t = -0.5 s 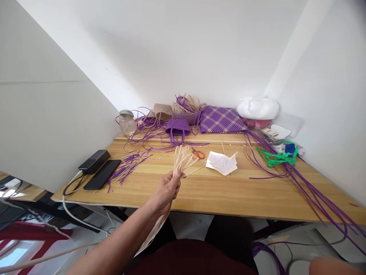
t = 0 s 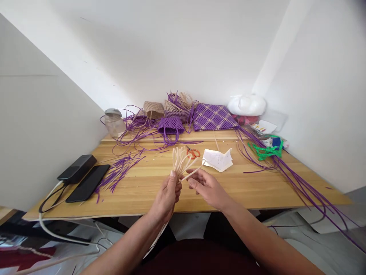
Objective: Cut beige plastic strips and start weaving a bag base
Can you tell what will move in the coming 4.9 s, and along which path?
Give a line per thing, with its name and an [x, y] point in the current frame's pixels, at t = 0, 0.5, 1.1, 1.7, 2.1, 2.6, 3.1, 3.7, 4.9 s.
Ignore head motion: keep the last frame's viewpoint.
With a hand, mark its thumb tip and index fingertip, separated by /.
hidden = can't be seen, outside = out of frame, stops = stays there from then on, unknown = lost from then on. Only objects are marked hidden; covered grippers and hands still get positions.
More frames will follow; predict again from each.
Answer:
bundle of folded beige plastic strips: [180, 165] [190, 172] [186, 178] [190, 180] [195, 176] [198, 179] [186, 191] [176, 203] [119, 221]
left hand: [175, 170]/[183, 180] [191, 188]/[193, 187] [188, 189]/[190, 198] [198, 187]/[199, 180] [204, 181]/[199, 176] [206, 182]/[206, 184] [198, 193]/[200, 193] [191, 205]/[193, 205] [146, 223]/[152, 225]
right hand: [190, 178]/[188, 173] [182, 173]/[180, 182] [197, 166]/[194, 164] [223, 174]/[219, 170] [225, 170]/[218, 167] [226, 176]/[219, 180] [212, 193]/[203, 191] [201, 226]/[201, 220] [267, 200]/[264, 211]

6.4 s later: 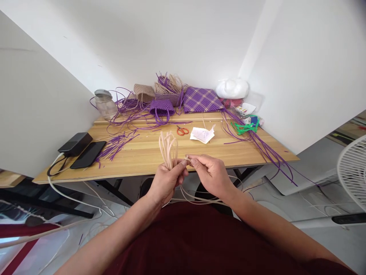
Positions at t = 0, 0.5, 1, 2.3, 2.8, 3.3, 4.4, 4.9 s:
bundle of folded beige plastic strips: [169, 153] [171, 155] [170, 155] [159, 154] [156, 153] [157, 154] stops
long beige plastic strip: [190, 162] [191, 163] [191, 163] [184, 172] [182, 172] [182, 170] [181, 162] [181, 165]
left hand: [188, 161]/[187, 167] [191, 163]/[191, 163] [192, 163]/[191, 164] [180, 155]/[177, 157] [178, 156]/[177, 157] [179, 157]/[176, 158] [178, 158]/[176, 160] [180, 160]/[179, 161]
right hand: [193, 161]/[186, 157] [191, 161]/[192, 161] [192, 162]/[192, 161] [192, 175]/[189, 175] [189, 177]/[187, 179] [187, 175]/[185, 176] [188, 168]/[184, 163] [184, 168]/[185, 171]

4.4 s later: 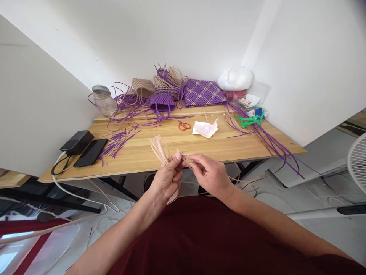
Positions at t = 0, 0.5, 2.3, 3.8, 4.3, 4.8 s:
bundle of folded beige plastic strips: [161, 152] [161, 152] [173, 149] [174, 154] stops
long beige plastic strip: [185, 158] [185, 161] [198, 176] [194, 167] stops
left hand: [182, 154]/[180, 156] [184, 155]/[182, 156] [191, 156]/[187, 159] [194, 165]/[190, 167] [192, 163]/[188, 165] [195, 165]/[191, 166]
right hand: [193, 164]/[188, 159] [188, 164]/[189, 167] unknown

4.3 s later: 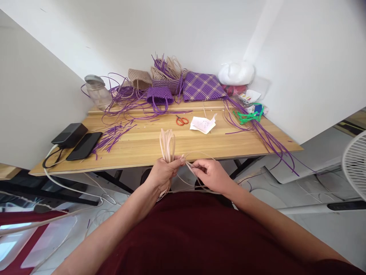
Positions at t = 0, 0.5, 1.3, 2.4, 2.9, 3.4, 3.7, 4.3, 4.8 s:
bundle of folded beige plastic strips: [168, 147] [170, 148] [174, 148] [175, 149] [182, 151] [183, 153] [182, 153] [177, 149] [176, 152]
long beige plastic strip: [189, 166] [190, 163] [189, 163] [191, 164] [191, 166] [190, 167] [196, 163] [189, 145] [188, 120]
left hand: [188, 159]/[183, 161] [191, 161]/[186, 161] [191, 165]/[187, 166] [193, 167]/[192, 166] [195, 168]/[193, 171] [196, 173]/[193, 174] [194, 171]/[192, 174] [190, 167]/[186, 169] [190, 170]/[185, 171]
right hand: [194, 170]/[191, 171] [192, 165]/[193, 165] [190, 166]/[185, 159] [191, 165]/[191, 162] [193, 162]/[193, 165] [192, 165]/[198, 170] [197, 160]/[199, 165] [199, 139]/[193, 138] [222, 89]/[211, 101]

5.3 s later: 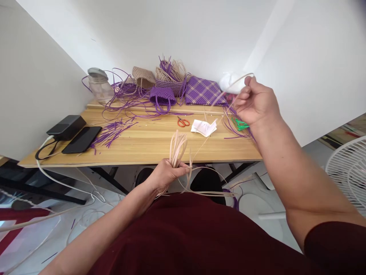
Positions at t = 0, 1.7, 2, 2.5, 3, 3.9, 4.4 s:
long beige plastic strip: [217, 99] [223, 140] [192, 166] stops
right hand: [241, 83]/[237, 88] [252, 88]/[248, 97] [187, 165]/[189, 167] [187, 159]/[193, 159] [186, 157]/[191, 159] [191, 164]/[196, 171] [194, 166]/[194, 169]

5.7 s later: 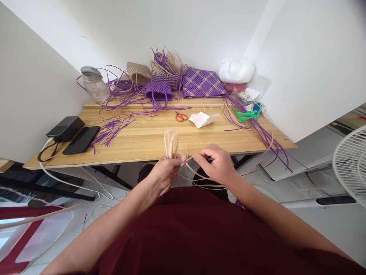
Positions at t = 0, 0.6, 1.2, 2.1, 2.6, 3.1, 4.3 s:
bundle of folded beige plastic strips: [171, 147] [169, 146] [171, 145] [177, 150] [178, 150] [176, 149] [174, 149]
left hand: [188, 158]/[182, 162] [189, 156]/[183, 162] [189, 156]/[185, 163] [193, 162]/[188, 168] [196, 164]/[193, 167] [195, 162]/[190, 167] [192, 157]/[188, 163]
right hand: [193, 156]/[196, 162] [191, 168]/[196, 174] [200, 144]/[201, 147] [187, 151]/[190, 153] [190, 150]/[193, 151] [189, 150]/[192, 152] [198, 145]/[195, 156]

